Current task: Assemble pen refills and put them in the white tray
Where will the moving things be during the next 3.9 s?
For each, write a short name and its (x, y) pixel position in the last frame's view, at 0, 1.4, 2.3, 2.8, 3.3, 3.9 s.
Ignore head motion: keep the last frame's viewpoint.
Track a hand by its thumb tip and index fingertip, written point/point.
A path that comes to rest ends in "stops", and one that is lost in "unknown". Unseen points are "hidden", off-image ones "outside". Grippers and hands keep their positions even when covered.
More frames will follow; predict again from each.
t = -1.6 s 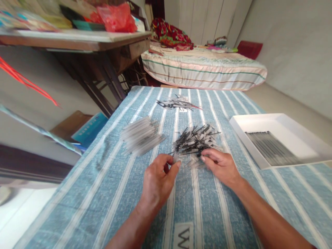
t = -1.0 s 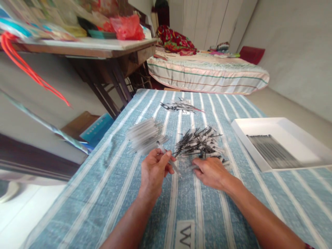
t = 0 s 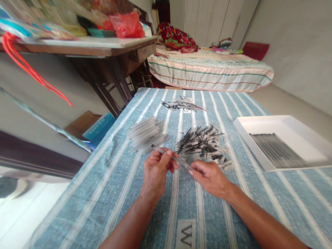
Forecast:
translucent grey pen: (173, 157) (194, 142) (264, 143) hidden hidden hidden
left hand: (172, 150)/(171, 153) (183, 152)/(181, 148) (179, 154)/(175, 153) (173, 152)/(171, 152) (162, 153)/(164, 153) (158, 151)/(158, 152)
right hand: (192, 172)/(193, 177) (210, 151)/(209, 156) (272, 148)/(268, 154) (272, 151)/(272, 157) (273, 154)/(275, 157) (204, 157)/(204, 163)

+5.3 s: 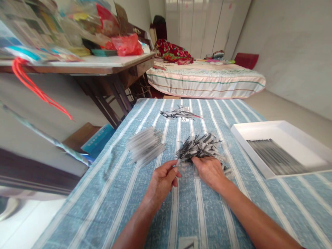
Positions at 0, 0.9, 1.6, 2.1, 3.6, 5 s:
translucent grey pen: (175, 166) (182, 175) (173, 196) (183, 174) (180, 186) (193, 188)
left hand: (179, 168)/(180, 162) (187, 178)/(190, 174) (187, 181)/(188, 184) (185, 177)/(188, 176) (188, 179)/(192, 167) (195, 192)/(200, 185)
right hand: (199, 164)/(194, 162) (196, 166)/(193, 166) (190, 175)/(189, 175) (202, 171)/(196, 166) (214, 169)/(213, 172) (202, 184)/(199, 184)

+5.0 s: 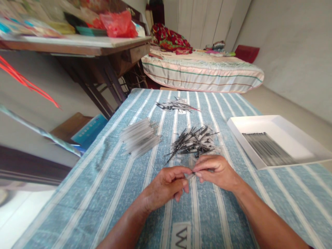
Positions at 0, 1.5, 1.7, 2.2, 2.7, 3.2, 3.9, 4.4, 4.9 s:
translucent grey pen: (187, 178) (186, 178) (186, 179) (187, 178) (187, 178) (187, 176) (180, 166) (170, 169) (168, 165)
left hand: (188, 182)/(194, 176) (187, 183)/(193, 181) (187, 184)/(193, 183) (188, 184)/(194, 183) (188, 183)/(193, 182) (186, 182)/(191, 185) (183, 171)/(179, 177) (175, 158)/(172, 167) (167, 154)/(162, 157)
right hand: (196, 174)/(193, 175) (192, 174)/(192, 177) (191, 174)/(197, 182) (190, 175)/(195, 179) (191, 172)/(197, 180) (188, 172)/(194, 178) (202, 159)/(205, 163) (194, 170)/(197, 174) (189, 183)/(192, 187)

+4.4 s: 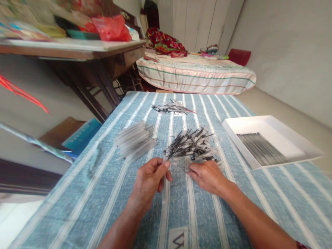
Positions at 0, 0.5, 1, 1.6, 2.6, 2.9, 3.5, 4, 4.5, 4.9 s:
translucent grey pen: (166, 173) (164, 169) (167, 169) (168, 167) (199, 142) (252, 138) (251, 144) hidden hidden hidden
left hand: (171, 162)/(168, 171) (163, 158)/(158, 162) (166, 161)/(161, 163) (166, 160)/(165, 165) (174, 161)/(173, 159) (174, 163)/(172, 162) (175, 164)/(173, 163) (175, 165)/(173, 165) (144, 155)/(144, 150) (149, 156)/(147, 157)
right hand: (191, 173)/(194, 177) (186, 187)/(189, 191) (184, 184)/(185, 188) (184, 177)/(183, 181) (212, 150)/(209, 153) (259, 143)/(257, 146) (260, 147)/(258, 153) (261, 149)/(261, 156) (228, 148)/(226, 151) (202, 154)/(199, 155)

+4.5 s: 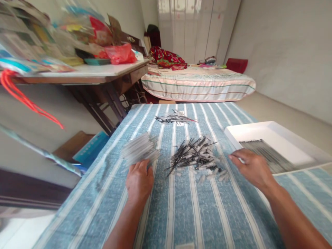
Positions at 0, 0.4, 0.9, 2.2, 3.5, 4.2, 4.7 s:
translucent grey pen: hidden hidden (156, 160) (175, 184) (181, 174) (174, 187) (175, 192)
left hand: (150, 166)/(150, 161) (154, 167)/(153, 168) (157, 167)/(157, 164) (184, 184)/(188, 183) (182, 182)/(186, 179) (182, 183)/(187, 170) (184, 183)/(188, 173)
right hand: (232, 157)/(230, 159) (206, 163)/(203, 165) (206, 166)/(203, 169) (203, 172)/(198, 174) (209, 174)/(203, 171) (205, 177)/(201, 177) (206, 168)/(203, 169)

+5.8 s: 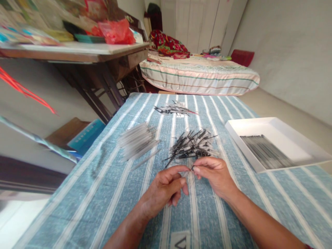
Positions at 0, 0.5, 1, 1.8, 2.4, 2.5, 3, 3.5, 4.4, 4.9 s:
translucent grey pen: (184, 176) (183, 176) (184, 176) (184, 177) (184, 180) (184, 181) (186, 183) (186, 182) (187, 184) (187, 178)
left hand: (187, 179)/(191, 170) (187, 179)/(190, 168) (187, 179)/(190, 169) (187, 181)/(190, 172) (188, 185)/(191, 182) (188, 186)/(190, 187) (188, 187)/(190, 191) (190, 186)/(191, 191) (189, 188)/(191, 194) (187, 186)/(183, 195)
right hand: (193, 170)/(194, 168) (192, 169)/(192, 168) (191, 170)/(191, 168) (191, 174)/(191, 172) (191, 178)/(189, 176) (191, 178)/(189, 179) (191, 178)/(193, 184) (190, 177)/(195, 187) (189, 177)/(198, 189) (204, 158)/(206, 168)

